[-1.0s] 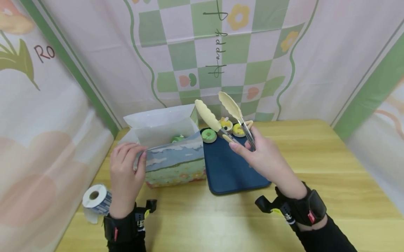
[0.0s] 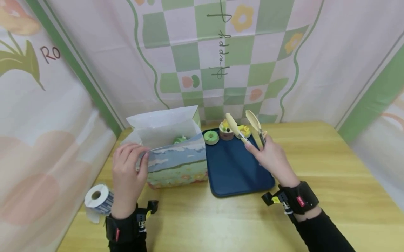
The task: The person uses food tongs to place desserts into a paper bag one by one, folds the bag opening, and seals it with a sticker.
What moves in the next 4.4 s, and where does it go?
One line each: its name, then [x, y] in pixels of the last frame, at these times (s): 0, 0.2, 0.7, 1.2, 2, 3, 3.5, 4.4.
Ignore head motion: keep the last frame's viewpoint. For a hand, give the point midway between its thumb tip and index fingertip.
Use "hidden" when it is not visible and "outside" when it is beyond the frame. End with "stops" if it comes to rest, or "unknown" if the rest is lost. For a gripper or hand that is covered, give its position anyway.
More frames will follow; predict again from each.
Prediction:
cream-tipped metal food tongs: [254, 140] [255, 142] [257, 143] [257, 145] [257, 148] [256, 147] [259, 143] [257, 135]
yellow donut: [244, 131] [244, 131] [244, 131] [244, 131] [244, 131] [243, 131] [245, 125] [236, 109]
right hand: [261, 145] [262, 146] [265, 147] [265, 150] [267, 150] [265, 150] [267, 147] [264, 140]

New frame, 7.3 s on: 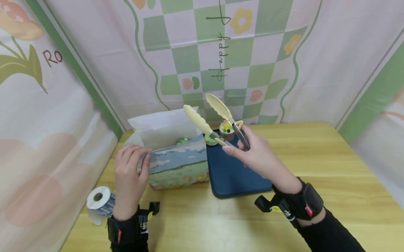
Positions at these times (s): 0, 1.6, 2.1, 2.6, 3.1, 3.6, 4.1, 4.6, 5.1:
cream-tipped metal food tongs: [228, 134] [242, 142] [242, 143] [241, 144] [240, 144] [239, 144] [242, 141] [243, 137] [243, 136]
fruit-topped cupcake: [227, 130] [227, 130] [227, 130] [227, 130] [227, 130] [229, 129] [229, 125] [228, 118] [225, 114]
right hand: [234, 140] [249, 141] [251, 143] [249, 145] [249, 145] [249, 145] [249, 142] [250, 138] [249, 138]

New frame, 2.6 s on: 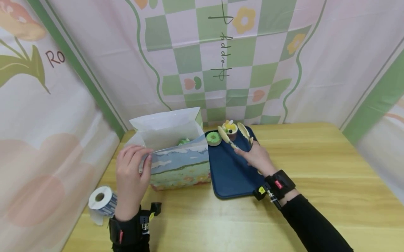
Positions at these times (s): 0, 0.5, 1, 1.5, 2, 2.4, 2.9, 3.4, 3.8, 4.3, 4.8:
cream-tipped metal food tongs: [243, 144] [243, 145] [241, 144] [244, 141] [245, 137] [246, 136] [245, 132] [248, 127] [245, 126] [231, 131] [218, 139]
fruit-topped cupcake: [230, 130] [230, 130] [231, 130] [231, 125] [230, 119] [228, 114] [225, 107] [227, 98] [220, 95] [204, 99] [187, 109]
right hand: [251, 145] [252, 146] [251, 146] [252, 143] [253, 138] [252, 139] [253, 136] [257, 137] [252, 133] [241, 140] [229, 148]

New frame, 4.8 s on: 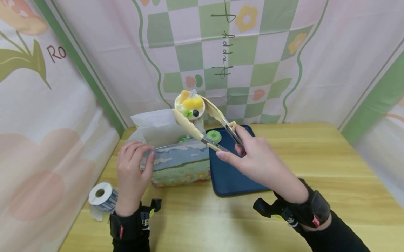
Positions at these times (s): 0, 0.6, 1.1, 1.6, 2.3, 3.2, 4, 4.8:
cream-tipped metal food tongs: [220, 137] [210, 142] [216, 136] [233, 129] [232, 135] [227, 145] [226, 148] [225, 149]
fruit-topped cupcake: [189, 106] [181, 116] hidden hidden hidden hidden hidden hidden
right hand: [230, 146] [221, 148] [226, 142] [240, 136] [240, 140] [236, 146] [235, 150] [233, 151]

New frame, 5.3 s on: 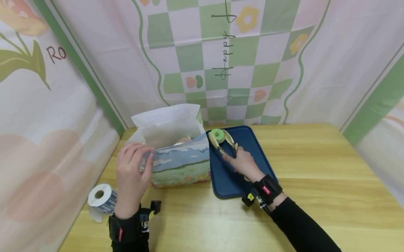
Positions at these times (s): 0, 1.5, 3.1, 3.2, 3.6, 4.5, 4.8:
cream-tipped metal food tongs: [229, 149] [238, 133] [214, 135] [211, 135] [205, 140] [223, 138] [238, 137]
green donut: [217, 135] [219, 107] [187, 106] [184, 107] [177, 114] hidden hidden
right hand: [237, 153] [245, 141] [222, 144] [221, 144] [217, 150] [234, 149] [247, 148]

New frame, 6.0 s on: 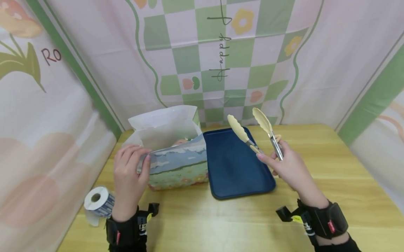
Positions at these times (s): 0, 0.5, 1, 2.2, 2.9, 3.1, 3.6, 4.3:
cream-tipped metal food tongs: [264, 143] [274, 148] [281, 154] [288, 162] [286, 161] [291, 164] stops
left hand: [155, 153] [155, 154] [155, 154] [156, 154] [152, 151] [142, 147] [142, 141] [151, 141]
right hand: [272, 152] [281, 155] [292, 157] [296, 167] [287, 150] [260, 139] [211, 131] [205, 128]

